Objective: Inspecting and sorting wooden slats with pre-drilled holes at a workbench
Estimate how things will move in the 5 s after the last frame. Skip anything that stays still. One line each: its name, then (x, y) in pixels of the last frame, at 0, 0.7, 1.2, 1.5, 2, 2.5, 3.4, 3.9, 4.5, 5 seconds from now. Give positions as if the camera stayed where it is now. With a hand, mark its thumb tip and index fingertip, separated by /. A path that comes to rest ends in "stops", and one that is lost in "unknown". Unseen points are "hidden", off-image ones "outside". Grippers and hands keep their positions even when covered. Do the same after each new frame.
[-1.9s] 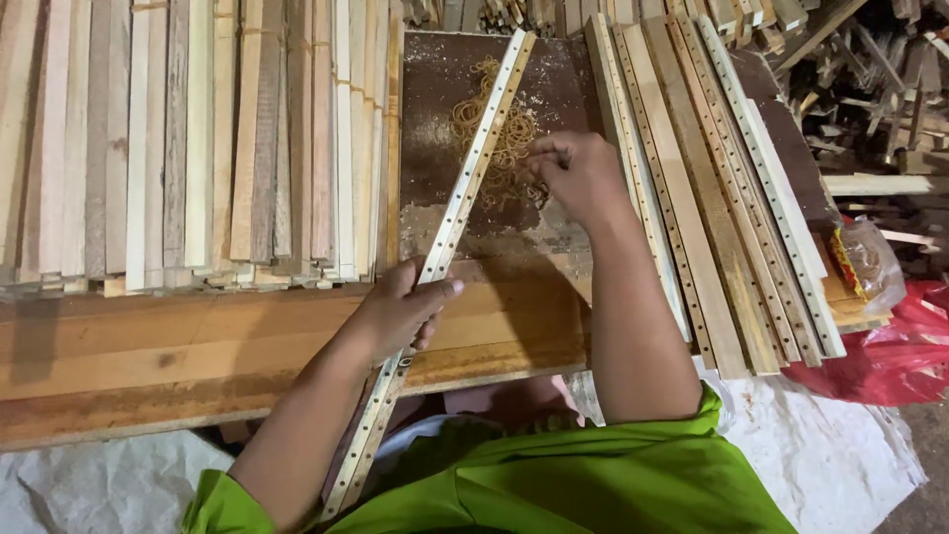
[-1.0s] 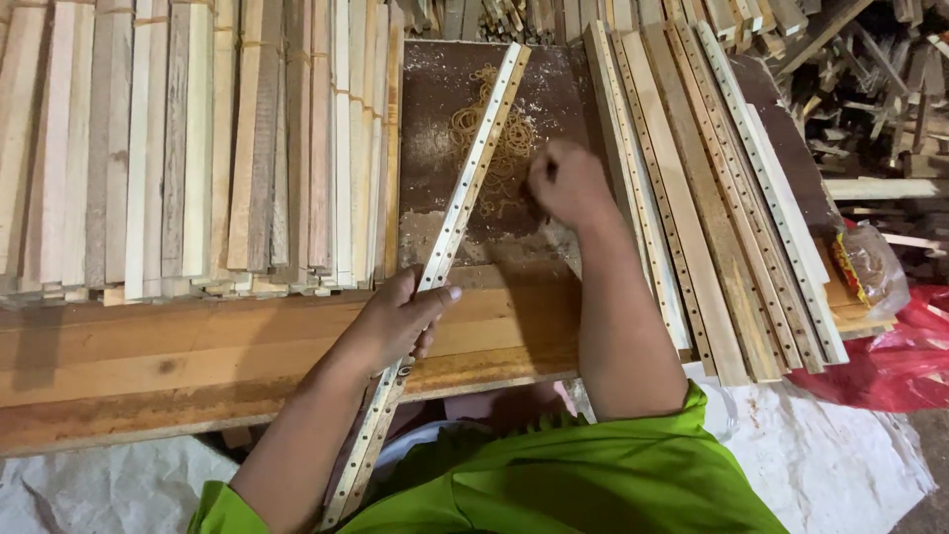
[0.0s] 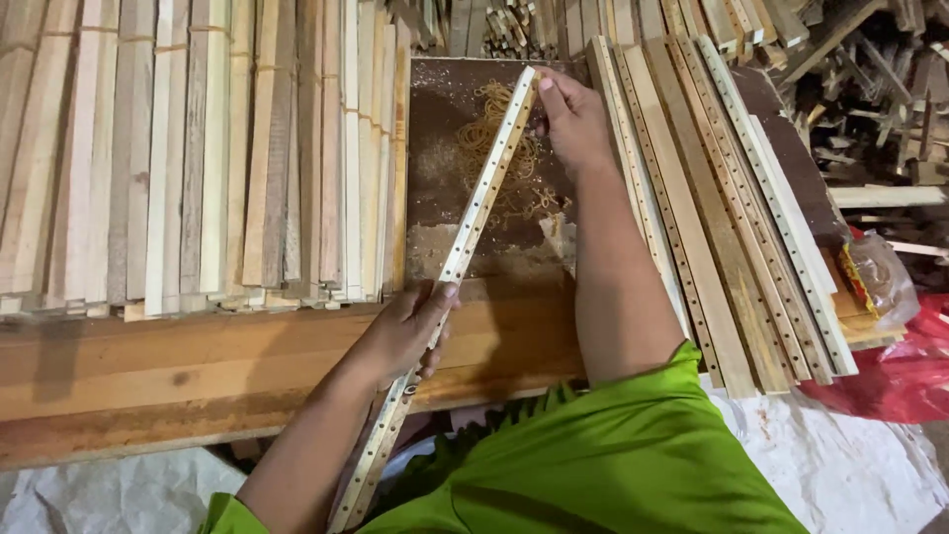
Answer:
bundle of drilled wooden slats: (443, 297) (447, 301) (439, 278) (443, 280) (447, 285) (444, 294) (453, 298) (494, 214) (382, 140) (425, 412)
tan rubber band: (540, 80) (537, 93) (543, 67) (528, 69) (518, 69) (517, 95) (532, 119) hidden hidden outside
left hand: (452, 287)/(453, 311) (464, 293)/(449, 322) (446, 275)/(450, 302) (452, 276)/(454, 304) (462, 284)/(449, 313) (459, 286)/(444, 322) (467, 291)/(467, 299) (506, 181)/(512, 201) (597, 288)/(570, 264) (508, 375)/(476, 324)
right hand: (540, 82)/(529, 69) (524, 82)/(531, 83) (586, 54)/(573, 103) (551, 90)/(560, 68) (516, 48)/(521, 58) (525, 53)/(504, 69) (544, 78)/(523, 89) (587, 141)/(571, 125) (658, 276)/(655, 236) (542, 319)/(514, 328)

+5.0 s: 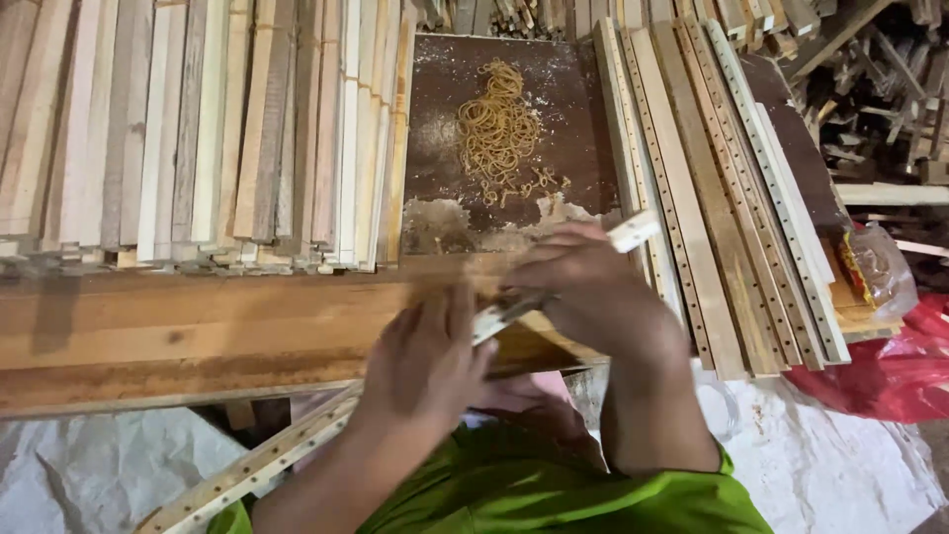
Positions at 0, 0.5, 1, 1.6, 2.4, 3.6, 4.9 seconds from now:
bundle of drilled wooden slats: (408, 371) (324, 331) (363, 303) (399, 294) (415, 257) (415, 270) (408, 282)
tan rubber band: (153, 519) (84, 476) hidden hidden hidden hidden (246, 469)
tan rubber band: hidden (534, 127) (550, 114) (566, 116) (566, 62) (578, 87) (562, 112)
left hand: (492, 340)/(462, 287) (441, 283)/(422, 277) (450, 238)/(425, 285) (465, 249)/(452, 252) (492, 185)/(474, 179) (481, 191)/(476, 187) (497, 212)/(482, 196)
right hand: (528, 285)/(499, 293) (530, 145)/(525, 138) (550, 114)/(551, 105) (571, 96)/(568, 110) (580, 78)/(582, 115) (582, 99)/(589, 72) (566, 83)/(541, 94)

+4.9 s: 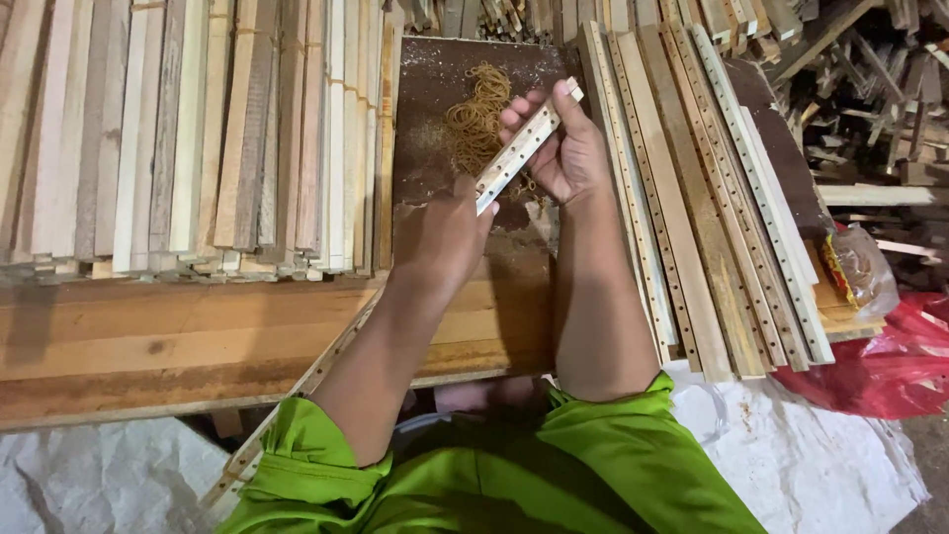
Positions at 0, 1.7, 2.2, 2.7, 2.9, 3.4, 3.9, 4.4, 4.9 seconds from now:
bundle of drilled wooden slats: (397, 285) outside outside outside stops
bundle of drilled wooden slats: (623, 185) (623, 185) (623, 185) (623, 185) (623, 185) (614, 167) (564, 144) (558, 154) (553, 164)
tan rubber band: (552, 113) outside outside hidden hidden hidden hidden hidden hidden
left hand: (487, 213)/(472, 197) outside outside (244, 246)/(174, 224) (465, 235)/(448, 179) (611, 254)/(603, 237) (586, 214)/(567, 224) (563, 170)/(569, 173) (541, 173)/(566, 193)
right hand: (556, 84)/(530, 95) outside outside outside (513, 72)/(515, 92) (619, 280)/(647, 271) (582, 281)/(601, 258) (583, 245)/(575, 229) (557, 252)/(556, 236)

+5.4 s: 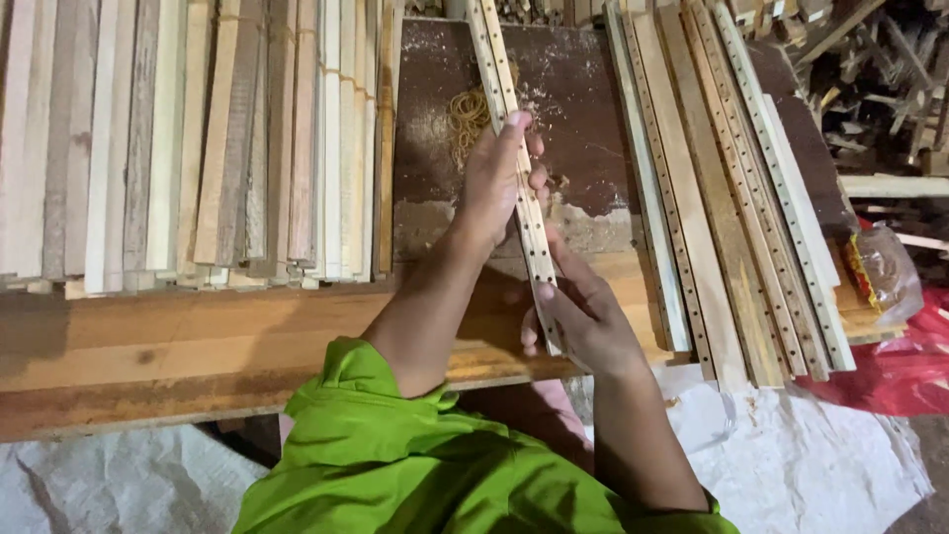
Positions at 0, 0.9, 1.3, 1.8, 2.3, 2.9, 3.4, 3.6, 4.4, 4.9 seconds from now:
bundle of drilled wooden slats: (515, 156) (510, 147) (507, 146) (487, 156) (480, 155) (480, 262) (465, 270) (461, 267) (434, 258) (448, 260)
tan rubber band: hidden hidden hidden hidden hidden hidden hidden hidden (529, 106) (593, 49)
left hand: (514, 116)/(526, 126) (514, 118)/(533, 116) (509, 114)/(531, 127) (479, 98)/(504, 103) (475, 90)/(500, 101) (490, 267)/(485, 250) (476, 266)/(477, 281) (474, 264)/(470, 285) (448, 239)/(450, 266) (460, 252)/(466, 274)
right hand: (544, 284)/(542, 228) (511, 330)/(534, 246) (508, 340)/(532, 249) (503, 351)/(520, 260) (487, 370)/(506, 264) (614, 31)/outside (578, 51)/(572, 44) (570, 45)/(564, 55) (533, 108)/(531, 113) (597, 41)/(602, 20)

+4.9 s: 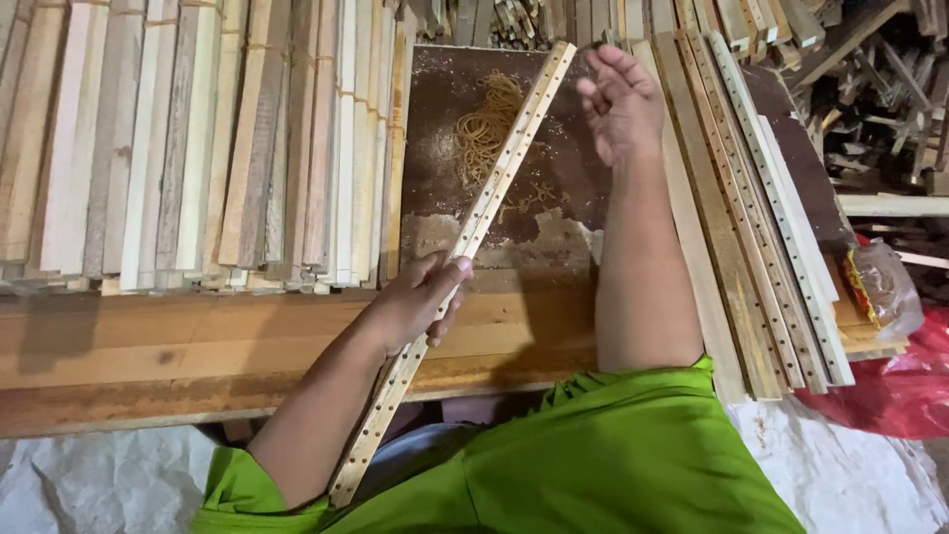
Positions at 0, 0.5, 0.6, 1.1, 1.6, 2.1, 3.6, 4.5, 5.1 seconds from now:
bundle of drilled wooden slats: (455, 270) (464, 286) (464, 283) (457, 264) (457, 254) (469, 275) (467, 270) (566, 186) (270, 190)
tan rubber band: (593, 74) (584, 74) (583, 72) (551, 59) (560, 41) (579, 72) (565, 83) (384, 128) (114, 196)
left hand: (467, 262)/(472, 284) (479, 280)/(483, 282) (479, 275)/(466, 298) (461, 258)/(477, 275) (466, 259)/(466, 275) (482, 277)/(483, 275) (468, 263)/(482, 262) (569, 181)/(577, 164) (593, 379)/(599, 303)
right hand: (597, 67)/(601, 48) (579, 58)/(574, 60) (583, 44)/(574, 54) (566, 51)/(568, 102) (580, 56)/(594, 35) (572, 43)/(578, 50) (580, 55)/(553, 72) (555, 153)/(568, 158) (551, 209)/(521, 167)

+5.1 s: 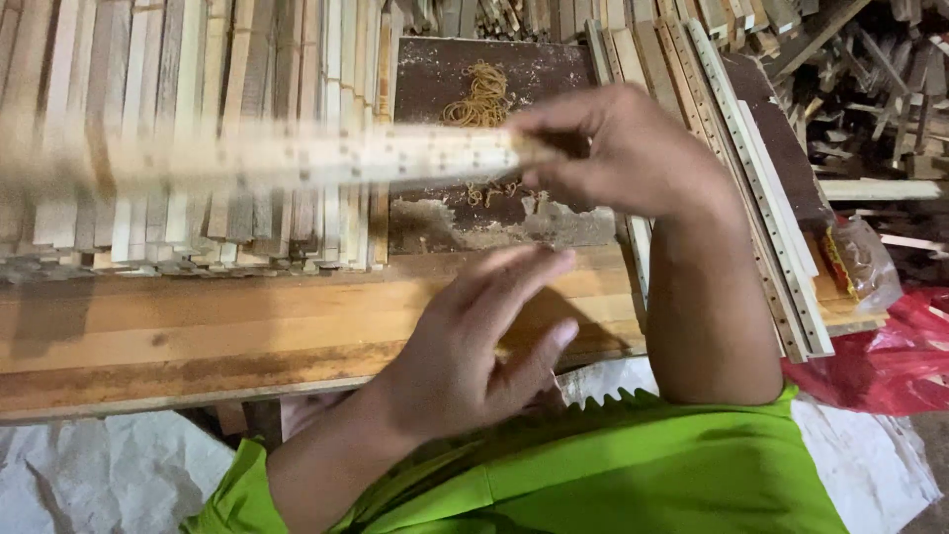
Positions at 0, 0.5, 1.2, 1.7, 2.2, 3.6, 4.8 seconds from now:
bundle of drilled wooden slats: (252, 160) (432, 282) (370, 323) (319, 334) (340, 317) (339, 330) (368, 308)
tan rubber band: (101, 160) (239, 479) hidden hidden hidden (146, 480) (178, 488)
tan rubber band: hidden hidden hidden hidden (515, 107) (528, 162) (568, 169)
left hand: (563, 329)/(566, 256) (433, 297)/(404, 224) (455, 255)/(434, 242) (454, 230)/(443, 246) (463, 239)/(448, 242) (488, 245)/(471, 239) (491, 227)/(472, 225)
right hand: (525, 179)/(495, 138) (495, 231)/(499, 195) (544, 132)/(546, 124) (520, 108)/(523, 103) (522, 110)/(518, 105) (520, 154)/(513, 146) (614, 204)/(611, 194)

